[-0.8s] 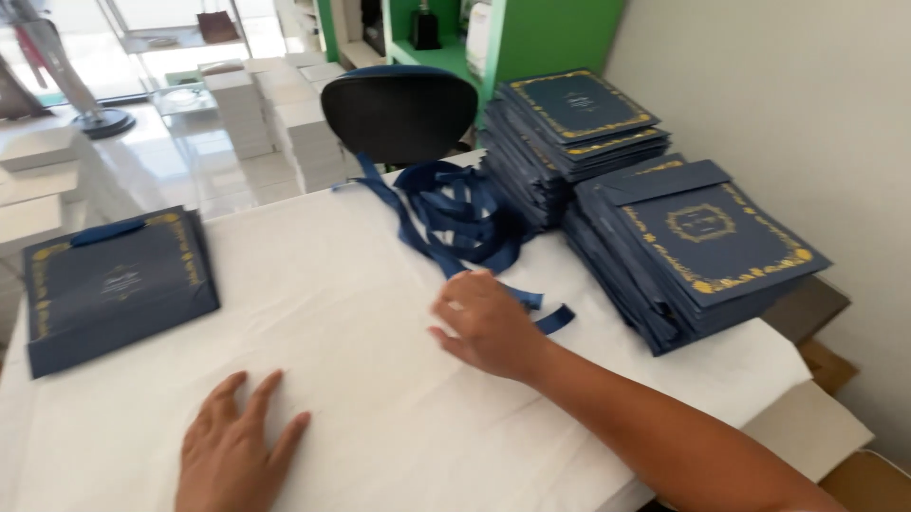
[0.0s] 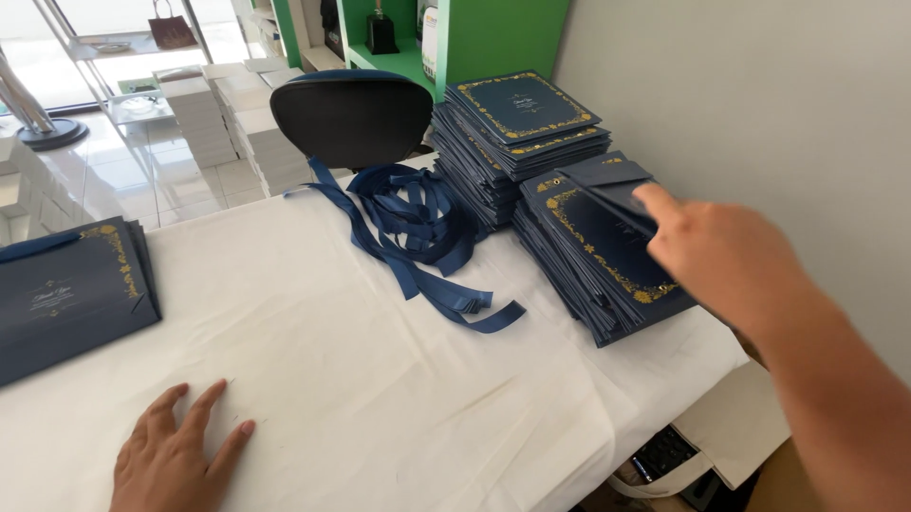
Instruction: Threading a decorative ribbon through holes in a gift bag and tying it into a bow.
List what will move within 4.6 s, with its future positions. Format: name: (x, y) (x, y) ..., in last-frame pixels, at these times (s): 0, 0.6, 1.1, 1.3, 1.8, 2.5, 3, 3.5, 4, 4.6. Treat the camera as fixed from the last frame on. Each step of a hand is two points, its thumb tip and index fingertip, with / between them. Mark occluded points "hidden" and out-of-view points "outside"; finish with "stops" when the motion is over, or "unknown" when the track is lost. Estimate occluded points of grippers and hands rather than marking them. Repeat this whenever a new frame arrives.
navy gift bag with gold floral border: (643, 210) (424, 225) (356, 417) (330, 411) (326, 410) (358, 402) stops
navy satin ribbon strip: hidden hidden hidden hidden hidden hidden hidden hidden (460, 227) (388, 269)
left hand: (246, 423)/(216, 380) (236, 355)/(287, 343) (241, 366)/(225, 342) (260, 365)/(217, 326) (353, 416)/(304, 354) (362, 407)/(321, 347) (321, 391)/(286, 347) (325, 389)/(287, 337) (324, 393)/(295, 346) (326, 392)/(299, 345)
right hand: (688, 247)/(655, 204) (569, 208)/(548, 205) (404, 306)/(393, 301) (396, 351)/(397, 306) (367, 462)/(358, 348) (404, 332)/(401, 309) (492, 293)/(506, 286) (456, 287)/(473, 280) (492, 244)/(501, 249) (426, 304)/(396, 292)

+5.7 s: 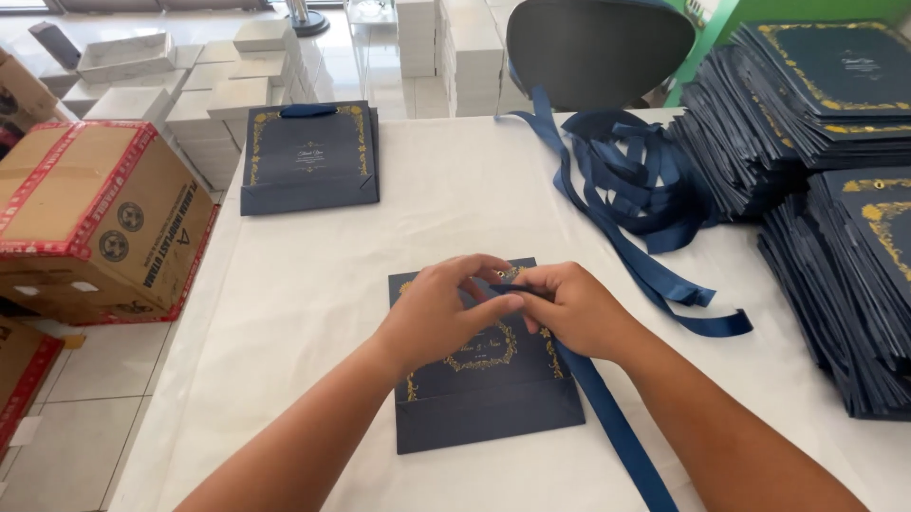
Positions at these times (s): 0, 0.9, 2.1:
left hand: (520, 303)/(511, 270) (495, 295)/(506, 290) (498, 304)/(502, 296)

